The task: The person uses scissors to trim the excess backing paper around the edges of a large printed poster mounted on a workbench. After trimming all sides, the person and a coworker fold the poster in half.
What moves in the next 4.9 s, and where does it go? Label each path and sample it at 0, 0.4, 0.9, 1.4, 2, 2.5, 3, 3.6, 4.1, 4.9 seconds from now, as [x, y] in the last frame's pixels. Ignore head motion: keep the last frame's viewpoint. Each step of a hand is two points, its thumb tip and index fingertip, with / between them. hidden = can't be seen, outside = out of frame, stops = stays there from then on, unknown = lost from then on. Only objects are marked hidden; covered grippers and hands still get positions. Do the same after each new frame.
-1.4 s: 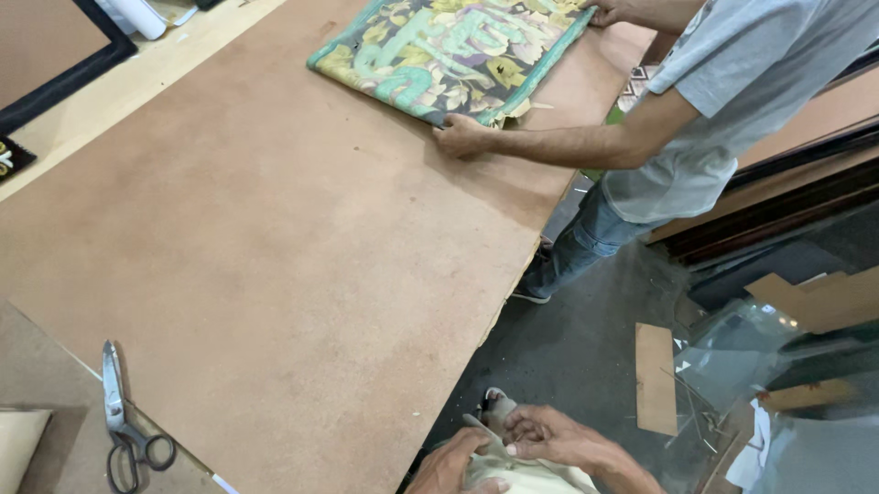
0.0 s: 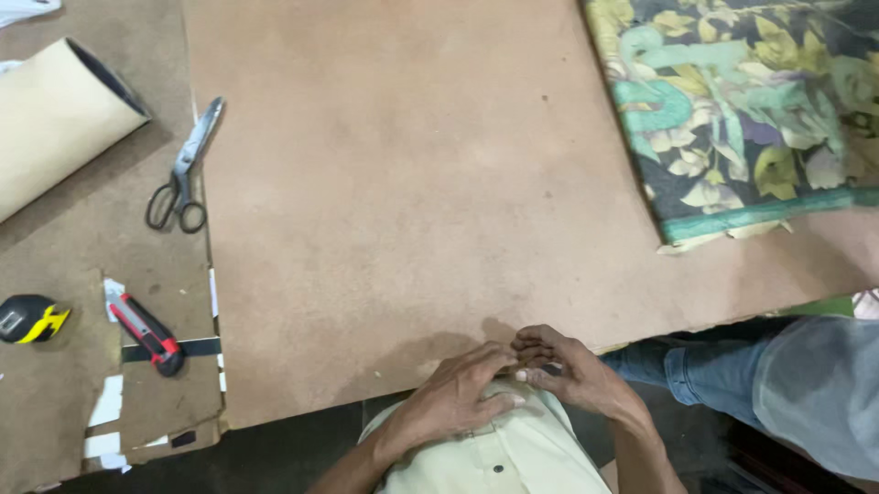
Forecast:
floral poster with green border and calligraphy: [749, 110] [749, 110] [749, 110] [749, 110] [562, 142] [562, 144] [539, 137] [545, 121] stops
left hand: [517, 404]/[511, 360] [381, 314]/[384, 285] [312, 160]/[334, 164] [243, 150]/[252, 162] [364, 193]/[351, 173] [370, 165]/[367, 153] [236, 11]/outside [329, 175]/[319, 124] [306, 196]/[279, 145] [343, 325]/[329, 272]
right hand: [515, 375]/[512, 340] [406, 402]/[417, 363] [362, 463]/[393, 418] [384, 469]/[405, 432] [381, 476]/[410, 443] [388, 470]/[412, 448] [383, 451]/[406, 435] [382, 415]/[409, 374] [516, 102]/[532, 108] [617, 184]/[648, 177]

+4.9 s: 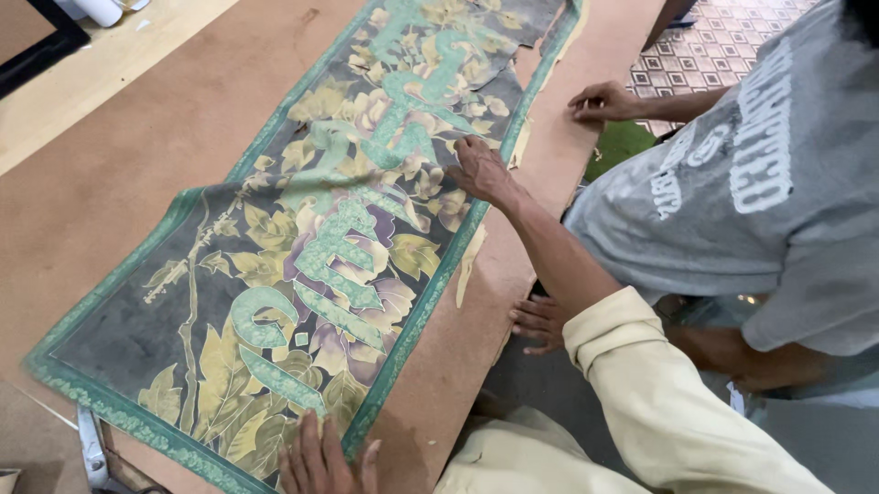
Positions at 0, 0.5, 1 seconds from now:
right hand: [447, 170]/[459, 151] [481, 207]/[490, 180] [535, 147]/[542, 119]

